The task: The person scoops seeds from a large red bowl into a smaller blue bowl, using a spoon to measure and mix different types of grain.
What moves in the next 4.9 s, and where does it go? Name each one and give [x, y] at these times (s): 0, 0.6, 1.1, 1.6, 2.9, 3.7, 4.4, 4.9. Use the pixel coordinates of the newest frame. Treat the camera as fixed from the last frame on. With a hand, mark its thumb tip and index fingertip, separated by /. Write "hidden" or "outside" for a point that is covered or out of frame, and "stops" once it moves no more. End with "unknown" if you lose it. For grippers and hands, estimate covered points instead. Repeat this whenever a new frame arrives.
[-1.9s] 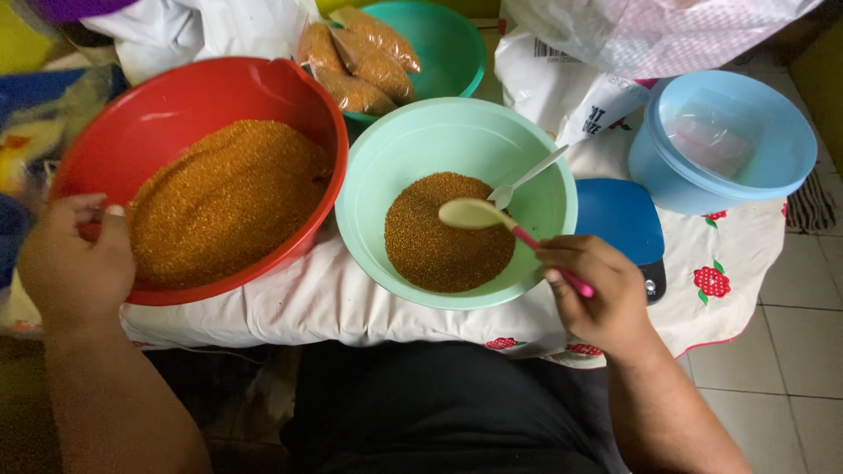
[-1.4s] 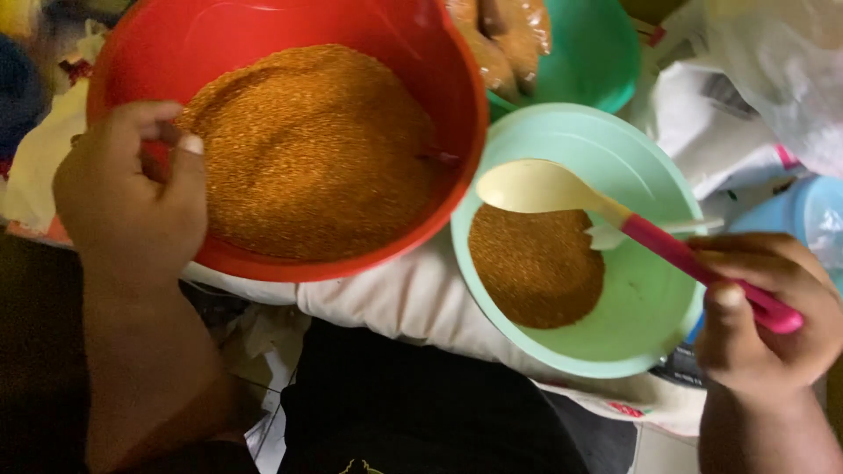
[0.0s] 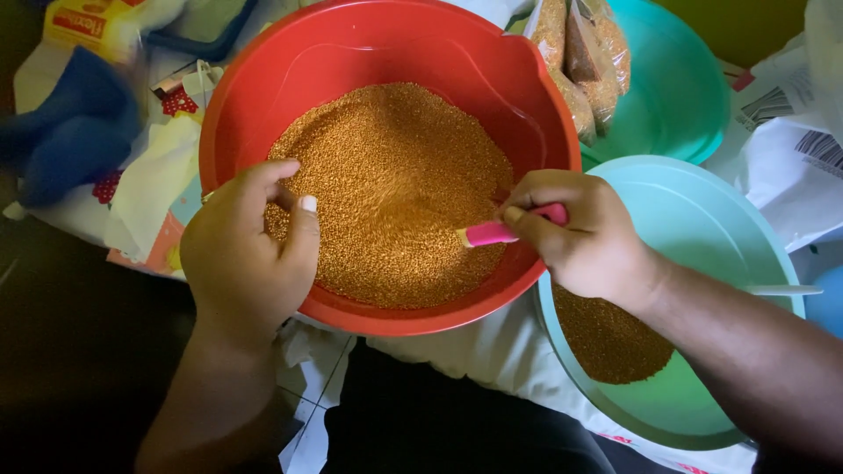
cream spoon with pink handle: [477, 234] [505, 211] [511, 206] [519, 205] [809, 373] [741, 427] [744, 321] [737, 393]
left hand: [301, 202]/[290, 164] [302, 200]/[295, 168] [299, 197]/[293, 167] [300, 198]/[295, 165] [243, 188]/[243, 163] [623, 423]/[605, 366] [574, 400]/[576, 368] [575, 401]/[576, 365]
right hand: [507, 212]/[509, 227] [573, 163]/[556, 179] [585, 153]/[569, 173] [598, 156]/[580, 174] outside/[826, 446] outside [778, 414]/[778, 396] [800, 472]/[790, 451]

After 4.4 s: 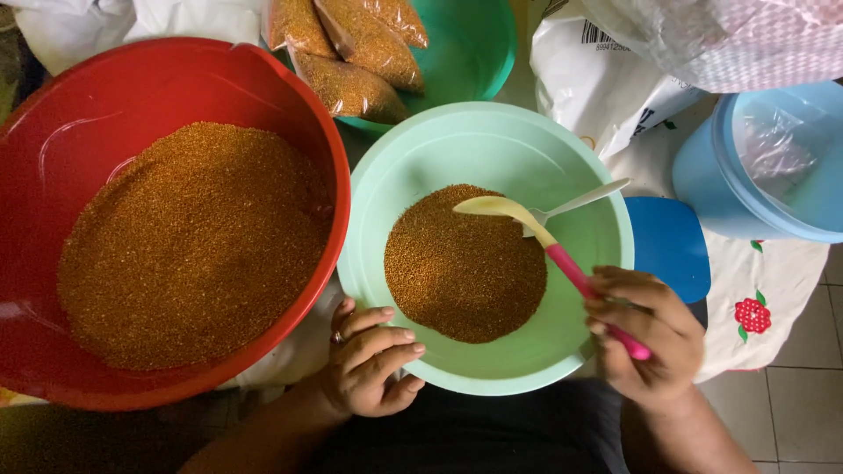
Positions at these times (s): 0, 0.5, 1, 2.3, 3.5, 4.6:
cream spoon with pink handle: [551, 248] [564, 320] [552, 327] [549, 300] [229, 163] [197, 283]
left hand: [418, 384]/[422, 350] [416, 386]/[417, 348] [409, 386]/[416, 344] [381, 337]/[357, 309] [304, 308]/[354, 286] [309, 294]/[362, 268]
right hand: [599, 329]/[595, 311] [625, 380]/[618, 361] [610, 384]/[603, 362] [578, 353]/[571, 344] [226, 137]/[234, 151] [194, 265]/[205, 263]

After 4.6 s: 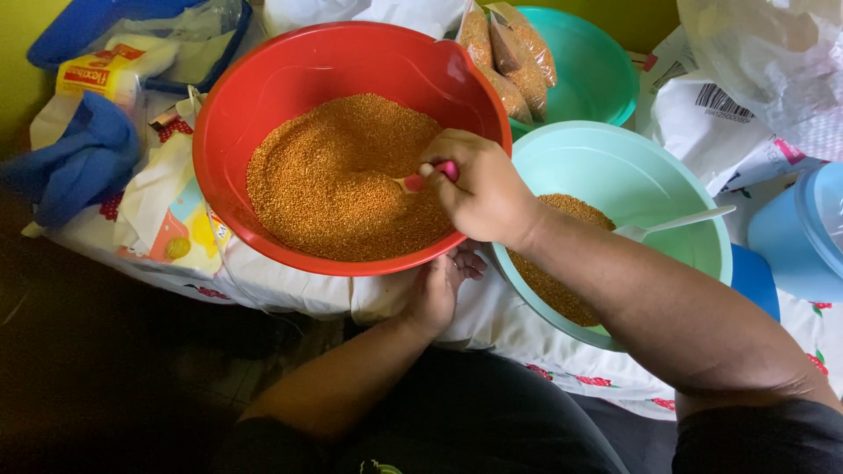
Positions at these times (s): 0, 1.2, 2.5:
cream spoon with pink handle: [411, 183] [437, 183] [475, 154]
right hand: [420, 166]/[419, 170] [459, 140]/[451, 155] [527, 112]/[510, 124]

